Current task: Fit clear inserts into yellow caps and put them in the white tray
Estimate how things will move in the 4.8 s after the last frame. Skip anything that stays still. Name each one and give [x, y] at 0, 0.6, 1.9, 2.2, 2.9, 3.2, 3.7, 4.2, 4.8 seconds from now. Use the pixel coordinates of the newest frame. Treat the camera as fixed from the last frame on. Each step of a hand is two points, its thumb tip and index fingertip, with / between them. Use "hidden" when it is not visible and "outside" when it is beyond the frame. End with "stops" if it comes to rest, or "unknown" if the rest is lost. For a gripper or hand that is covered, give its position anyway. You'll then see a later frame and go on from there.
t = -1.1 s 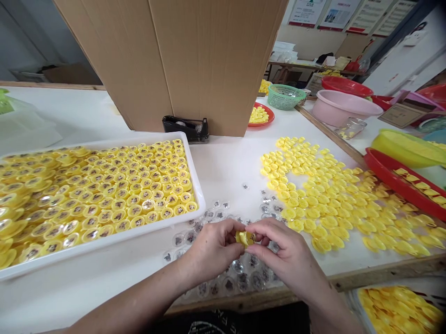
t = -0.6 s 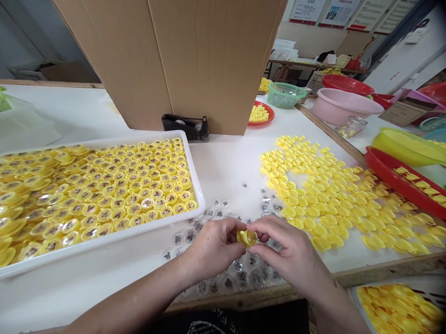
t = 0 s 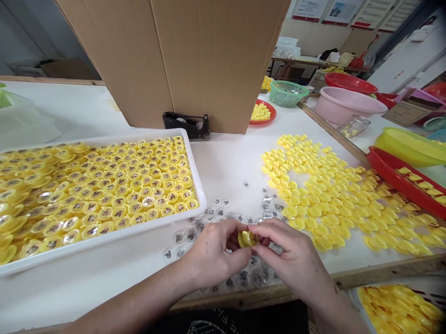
yellow plastic cap: [245, 239] [244, 232] [27, 192] [20, 185] hidden hidden hidden hidden hidden
clear printed insert: [252, 239] [245, 228] hidden hidden hidden hidden hidden hidden hidden
yellow plastic cap: hidden hidden hidden hidden hidden hidden [266, 169] [255, 184] [244, 212]
clear printed insert: [246, 185] [246, 185] [246, 185] [246, 185] [248, 183] hidden hidden hidden [264, 214]
left hand: [249, 251]/[255, 242] [250, 244]/[247, 229] [41, 189]/[24, 189] [34, 184]/[27, 182] [116, 160]/[115, 149] [236, 170]/[238, 165] [269, 172]/[267, 166] [258, 184]/[255, 179] [250, 221]/[249, 212]

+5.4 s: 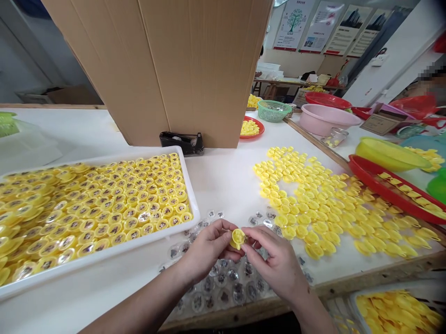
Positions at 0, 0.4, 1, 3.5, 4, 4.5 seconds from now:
yellow plastic cap: [238, 238] [234, 243] [233, 248] [44, 182] [60, 181] hidden
left hand: [238, 232]/[238, 232] [235, 229]/[238, 234] [233, 234]/[242, 245] [53, 181]/[48, 177] [56, 184]/[53, 176] [172, 204]/[181, 194]

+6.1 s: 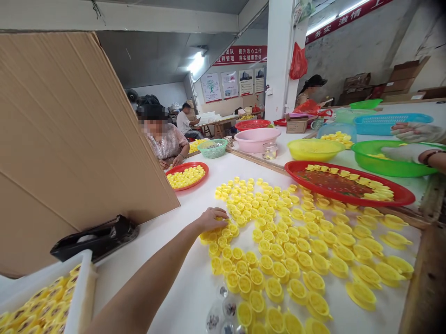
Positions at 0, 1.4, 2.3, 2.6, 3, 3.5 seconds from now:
yellow plastic cap: hidden [217, 238] outside outside outside outside
left hand: [228, 223]/[229, 219] [219, 246]/[223, 237] outside outside outside outside

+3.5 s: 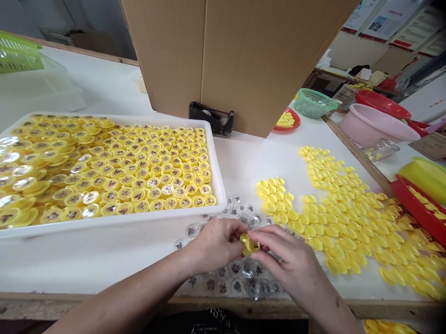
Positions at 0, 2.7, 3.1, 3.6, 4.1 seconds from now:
yellow plastic cap: [247, 244] [68, 145] hidden hidden hidden
clear printed insert: hidden hidden hidden [260, 215] [282, 230]
left hand: [240, 249]/[253, 242] [82, 143]/[78, 139] [170, 140]/[170, 135] [263, 184]/[264, 177] [262, 179]/[262, 175]
right hand: [257, 248]/[246, 237] [259, 242]/[258, 232] [240, 199]/[235, 201] [265, 223]/[256, 220] [288, 236]/[280, 234]

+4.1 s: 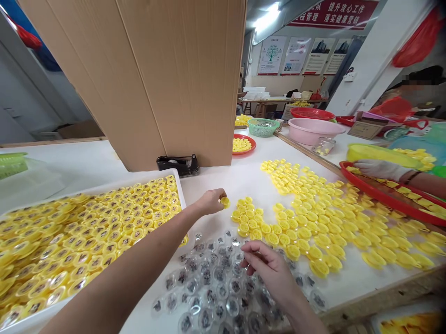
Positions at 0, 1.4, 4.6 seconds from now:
yellow plastic cap: [225, 201] [230, 275] [26, 240]
clear printed insert: [242, 248] [235, 274] hidden
left hand: [227, 204]/[227, 200] [227, 279]/[231, 264] [44, 237]/[40, 230]
right hand: [246, 252]/[243, 253] [236, 281]/[231, 271] [238, 267]/[237, 260]

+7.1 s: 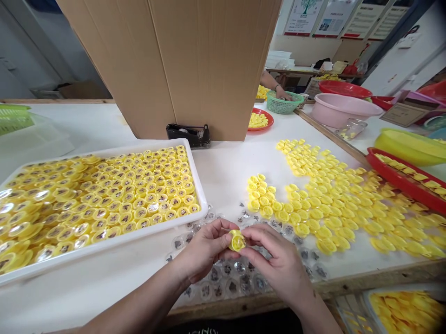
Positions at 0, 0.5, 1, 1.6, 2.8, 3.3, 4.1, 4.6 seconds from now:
yellow plastic cap: [237, 241] [238, 239] [238, 241] [236, 235] [75, 200] [47, 205] hidden hidden
clear printed insert: [241, 240] [243, 240] [243, 241] [240, 235] [76, 197] [45, 203] hidden hidden
left hand: [237, 236]/[238, 232] [239, 237]/[242, 230] [242, 241]/[241, 230] [247, 245]/[244, 228] [85, 202]/[86, 195] [53, 205]/[49, 203] [75, 190]/[68, 183] [230, 185]/[234, 181]

